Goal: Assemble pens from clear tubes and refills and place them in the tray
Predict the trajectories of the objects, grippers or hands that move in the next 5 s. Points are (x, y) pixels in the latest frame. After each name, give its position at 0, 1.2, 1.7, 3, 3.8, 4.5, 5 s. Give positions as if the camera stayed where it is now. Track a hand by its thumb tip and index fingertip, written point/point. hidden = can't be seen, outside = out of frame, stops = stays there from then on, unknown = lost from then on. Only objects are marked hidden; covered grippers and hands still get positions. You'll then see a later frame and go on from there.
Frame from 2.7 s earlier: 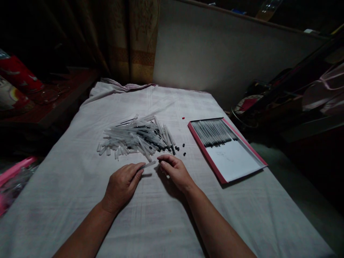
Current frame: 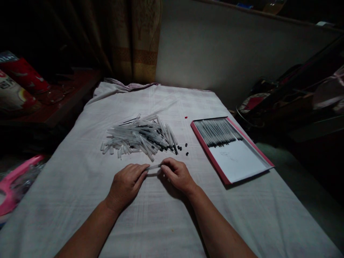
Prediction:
clear pen tube: (150, 168) (151, 168) (163, 160) (154, 171) (151, 173) (226, 127) (222, 127)
left hand: (147, 173)/(149, 167) (144, 171)/(145, 166) (136, 151)/(135, 150) (145, 175)/(147, 169) (144, 174)/(146, 171) (142, 168)/(143, 163) (142, 169)/(144, 164)
right hand: (162, 167)/(160, 169) (157, 171)/(155, 169) (166, 163)/(163, 162) (159, 174)/(156, 171) (155, 175)/(154, 174) (224, 128)/(223, 128) (220, 129)/(219, 129)

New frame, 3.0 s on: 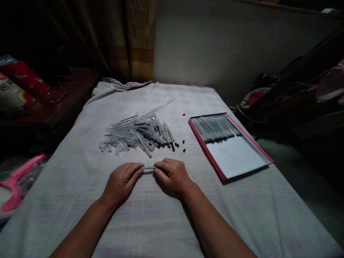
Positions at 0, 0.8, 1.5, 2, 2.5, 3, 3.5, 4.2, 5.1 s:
clear pen tube: (151, 168) (148, 169) (224, 123) (220, 123) hidden hidden hidden hidden hidden
clear pen tube: hidden hidden (168, 133) (168, 133) (168, 133) (169, 134) (150, 160) (145, 162) (144, 161)
black ink refill: hidden hidden hidden hidden hidden hidden (169, 135) (171, 138) (182, 140)
right hand: (155, 170)/(153, 167) (152, 171)/(151, 171) (222, 124)/(221, 124) (218, 125)/(217, 125) (179, 134)/(179, 135) (177, 138)/(178, 139) (162, 157)/(161, 159) (177, 150)/(178, 151) (199, 136)/(201, 135)

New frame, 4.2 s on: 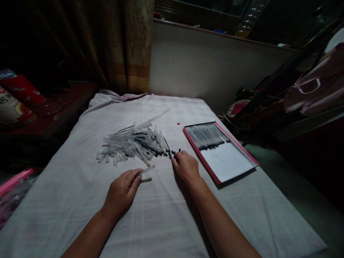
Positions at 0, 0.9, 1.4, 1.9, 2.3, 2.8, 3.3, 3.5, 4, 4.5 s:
black ink refill: (168, 146) (179, 148) (170, 159) (163, 164) (150, 170) hidden hidden hidden hidden hidden
small black end plug: (183, 156) (183, 156) (183, 156) (183, 156) (183, 156) (183, 156) (183, 156) (180, 154) (158, 168) (156, 170)
right hand: (175, 158)/(175, 159) (194, 144)/(196, 143) (188, 150)/(188, 148) (176, 156)/(176, 154) (154, 168)/(150, 169) (161, 160)/(155, 157) (184, 156)/(181, 156) (180, 155)/(178, 156) (156, 168)/(156, 168) (157, 172)/(153, 170)

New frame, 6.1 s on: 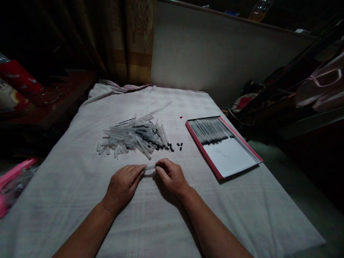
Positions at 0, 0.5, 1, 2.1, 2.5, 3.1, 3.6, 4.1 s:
clear pen tube: (148, 168) (148, 168) (148, 168) (149, 169) (151, 169) (160, 165) (163, 162) (159, 166)
clear pen cap: hidden hidden hidden hidden hidden (121, 148) (134, 160) (140, 168)
left hand: (144, 174)/(146, 168) (144, 173)/(146, 168) (144, 173)/(147, 168) (144, 174)/(147, 168) (146, 175)/(148, 169) (121, 152)/(123, 148) (132, 163)/(134, 158) (140, 170)/(143, 167)
right hand: (158, 168)/(155, 169) (157, 169)/(155, 168) (159, 169)/(156, 169) (158, 167)/(158, 174) (152, 173)/(149, 167) (171, 167)/(166, 165) (174, 162)/(171, 162) (173, 165)/(170, 165)

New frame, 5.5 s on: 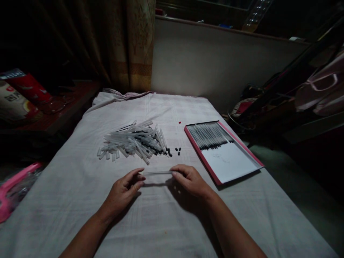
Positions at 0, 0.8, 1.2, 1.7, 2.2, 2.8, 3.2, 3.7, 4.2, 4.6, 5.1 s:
clear pen tube: (158, 173) (220, 133) (220, 134) hidden hidden hidden hidden hidden hidden hidden hidden
clear pen tube: hidden (163, 139) (163, 139) (163, 139) (168, 137) (150, 185) (150, 184) (142, 171) (138, 169) (135, 167) (136, 165)
left hand: (142, 182)/(144, 171) (132, 169)/(132, 178) (132, 170)/(133, 177) (132, 171)/(133, 177) (133, 172)/(135, 176) (145, 185)/(146, 177) (145, 185)/(146, 183) (143, 174)/(142, 173) (140, 172)/(137, 172) (137, 172)/(134, 170) (136, 171)/(134, 169)
right hand: (172, 173)/(168, 175) (218, 135)/(219, 135) (220, 135)/(219, 134) (168, 143)/(168, 142) (173, 143)/(173, 141) (162, 184)/(160, 179) (159, 181)/(155, 177) (173, 154)/(171, 150) (171, 157)/(168, 155) (160, 153)/(159, 151) (165, 149)/(164, 150)

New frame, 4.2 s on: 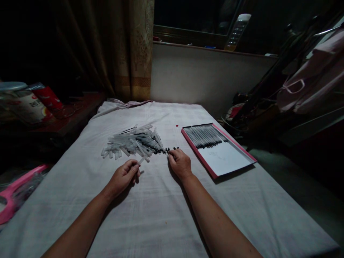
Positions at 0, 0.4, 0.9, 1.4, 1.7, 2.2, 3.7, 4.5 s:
right hand: (170, 155)/(167, 154) (160, 152)/(159, 151) (164, 147)/(163, 148) (176, 129)/(177, 131) (166, 134)/(167, 136) (171, 145)/(167, 144) (150, 162)/(149, 163) (150, 163)/(153, 169)

